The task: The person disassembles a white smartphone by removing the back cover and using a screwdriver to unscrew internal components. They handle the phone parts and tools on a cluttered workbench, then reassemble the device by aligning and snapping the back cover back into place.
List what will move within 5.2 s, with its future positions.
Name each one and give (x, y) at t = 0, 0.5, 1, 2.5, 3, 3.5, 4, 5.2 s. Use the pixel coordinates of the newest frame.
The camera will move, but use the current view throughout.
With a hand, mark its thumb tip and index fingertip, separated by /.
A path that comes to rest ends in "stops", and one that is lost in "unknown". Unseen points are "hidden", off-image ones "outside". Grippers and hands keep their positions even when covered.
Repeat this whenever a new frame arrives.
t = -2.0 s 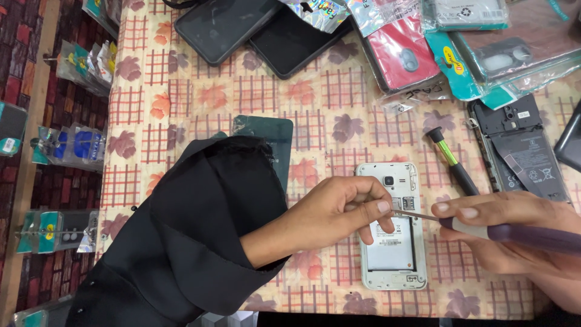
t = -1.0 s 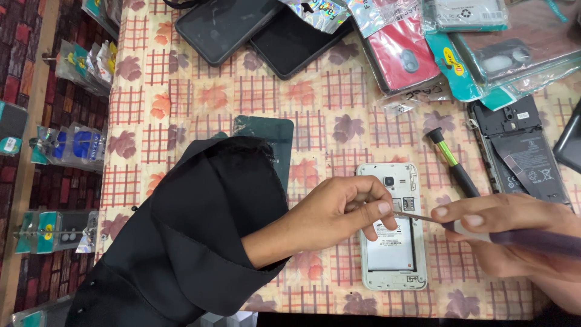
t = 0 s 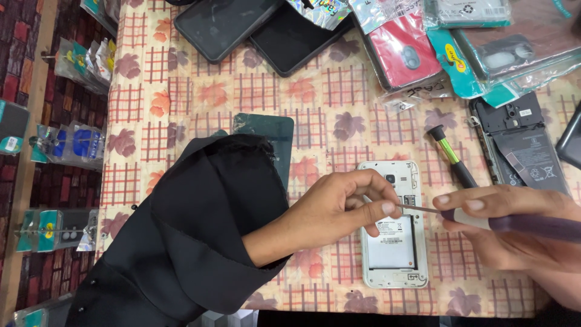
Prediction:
purple and white screwdriver: (508, 223) (456, 149) (441, 161) (478, 191) (443, 169) (433, 169) (428, 167) (445, 183)
left hand: (391, 204)/(394, 203) (350, 149)/(357, 149) (344, 140)/(353, 137) (371, 184)/(377, 177) (348, 169)/(352, 150) (352, 181)/(348, 171) (353, 183)/(357, 164) (367, 183)/(364, 174)
right hand: (467, 233)/(466, 204) (430, 162)/(509, 145) (412, 160)/(483, 155) (428, 184)/(443, 177) (416, 172)/(486, 168) (412, 169)/(462, 164) (404, 183)/(417, 141) (446, 175)/(403, 170)

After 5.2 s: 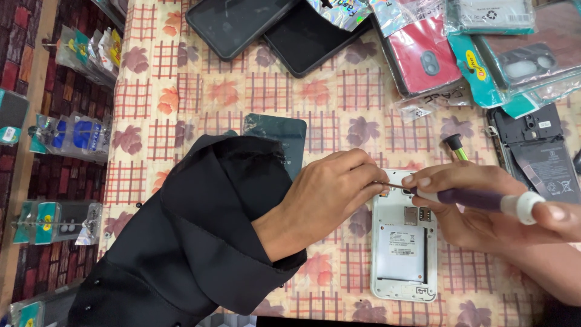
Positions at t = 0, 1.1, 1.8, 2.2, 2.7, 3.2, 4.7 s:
purple and white screwdriver: (468, 197) (459, 182) (506, 181) (486, 178) (503, 186) (504, 197) (471, 181)
left hand: (383, 192)/(380, 181) (385, 196)/(381, 172) (376, 182)/(383, 170) (377, 177)/(383, 167) (381, 167)/(384, 171) (388, 174)/(390, 177) (397, 239)/(392, 189)
right hand: (470, 189)/(422, 181) (473, 194)/(433, 184) (460, 177)/outside (448, 186)/(513, 153) (452, 183)/outside (447, 184)/(478, 174) (435, 182)/(530, 178)

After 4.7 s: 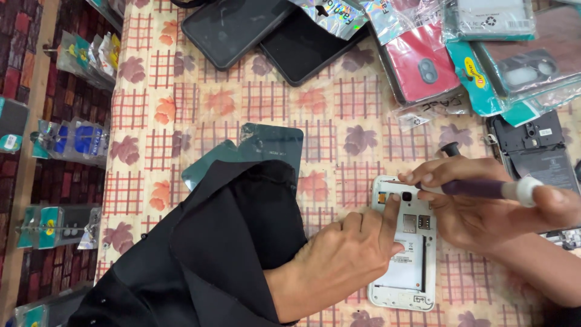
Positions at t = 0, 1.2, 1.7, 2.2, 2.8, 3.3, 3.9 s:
purple and white screwdriver: (469, 187) (433, 177) (440, 166) (413, 165) (427, 159) (425, 174) (434, 164)
left hand: (395, 245)/(389, 195) (395, 250)/(381, 205) (365, 193)/(365, 178) (368, 189)/(367, 174) (370, 188)/(370, 172) (368, 184)/(365, 173) (378, 180)/(376, 167)
right hand: (434, 187)/(529, 187) (399, 202)/(450, 158) (416, 175)/(483, 163) (395, 187)/(429, 162) (412, 180)/(481, 156) (396, 186)/(459, 164) (419, 174)/(474, 142)

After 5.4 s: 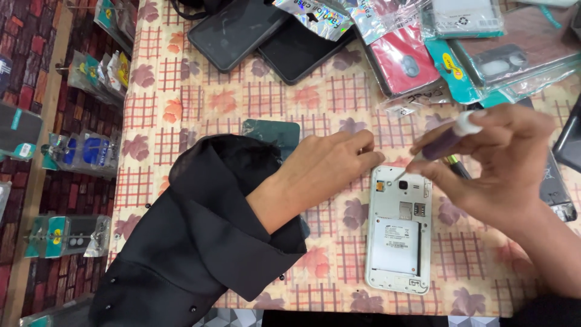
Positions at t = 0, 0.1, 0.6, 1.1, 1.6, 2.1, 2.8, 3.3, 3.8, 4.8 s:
purple and white screwdriver: (438, 146) (431, 155) (431, 164) (513, 212) (504, 240) (498, 249) (509, 229) (508, 197) (501, 207) (473, 269)
white smartphone without back cover: (399, 229) (399, 230) (408, 243) (407, 243) (407, 243) (407, 243) (407, 243) (399, 201) (390, 182) (389, 182)
left hand: (361, 166)/(377, 156) (361, 168)/(380, 159) (362, 161)/(366, 159) (387, 183)/(394, 187) (385, 188)/(396, 195) (389, 193)/(398, 200) (401, 227)/(389, 193) (394, 269)/(398, 240) (386, 249)/(394, 221) (375, 261)/(392, 221)
right hand: (425, 165)/(487, 118) (419, 177)/(453, 122) (426, 186)/(446, 129) (487, 212)/(498, 182) (498, 250)/(487, 222) (487, 277)/(509, 244) (488, 257)/(500, 235) (483, 203)/(495, 184) (472, 214)/(480, 195) (509, 268)/(444, 254)

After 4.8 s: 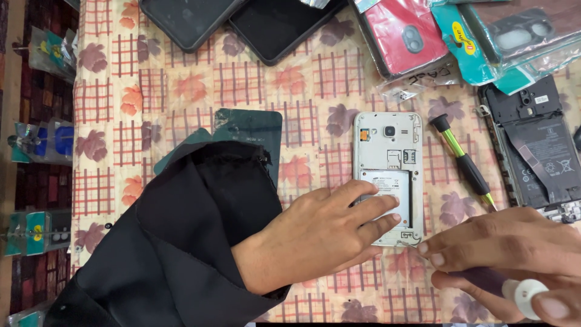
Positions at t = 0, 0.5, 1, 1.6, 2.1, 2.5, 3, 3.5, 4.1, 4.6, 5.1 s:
purple and white screwdriver: (483, 278) (482, 282) (465, 297) (468, 290) (469, 280) (471, 281) (468, 297) (476, 277) (474, 285) (465, 286) (468, 285)
left hand: (370, 260)/(390, 217) (372, 259)/(390, 218) (374, 258)/(392, 217) (302, 162)/(316, 138) (293, 158)/(306, 147) (316, 166)/(314, 152) (369, 217)/(372, 201) (372, 227)/(379, 209) (369, 231)/(381, 208) stops
right hand: (528, 283)/(449, 256) (474, 295)/(442, 269) (441, 310)/(421, 260) (464, 301)/(447, 258) (506, 299)/(451, 265) (451, 298)/(446, 258) (472, 317)/(434, 267) (473, 295)/(417, 265) (482, 293)/(451, 266) (463, 294)/(450, 267) (499, 305)/(472, 287)

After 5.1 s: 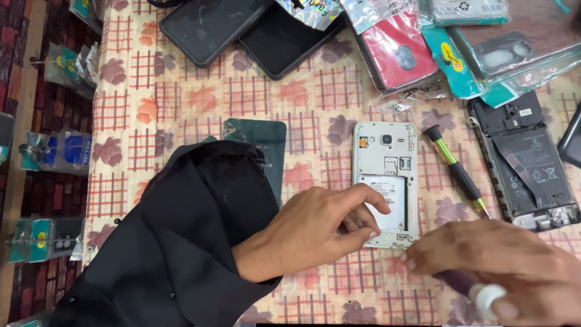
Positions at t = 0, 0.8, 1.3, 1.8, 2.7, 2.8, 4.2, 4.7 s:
purple and white screwdriver: (458, 281) (496, 258) (491, 269) (482, 269) (470, 269) (477, 267) (477, 275) (458, 267)
left hand: (369, 233)/(381, 211) (375, 233)/(380, 204) (372, 234)/(380, 201) (379, 224)/(380, 180) (370, 245)/(388, 208) (369, 247)/(390, 216) (376, 256)/(384, 233) (370, 255)/(388, 219)
right hand: (485, 297)/(462, 282) (470, 264)/(478, 241) (450, 257)/(465, 241) (439, 267)/(468, 253) (430, 274)/(452, 243) (426, 265)/(452, 237) (438, 273)/(453, 251) (433, 283)/(433, 239)

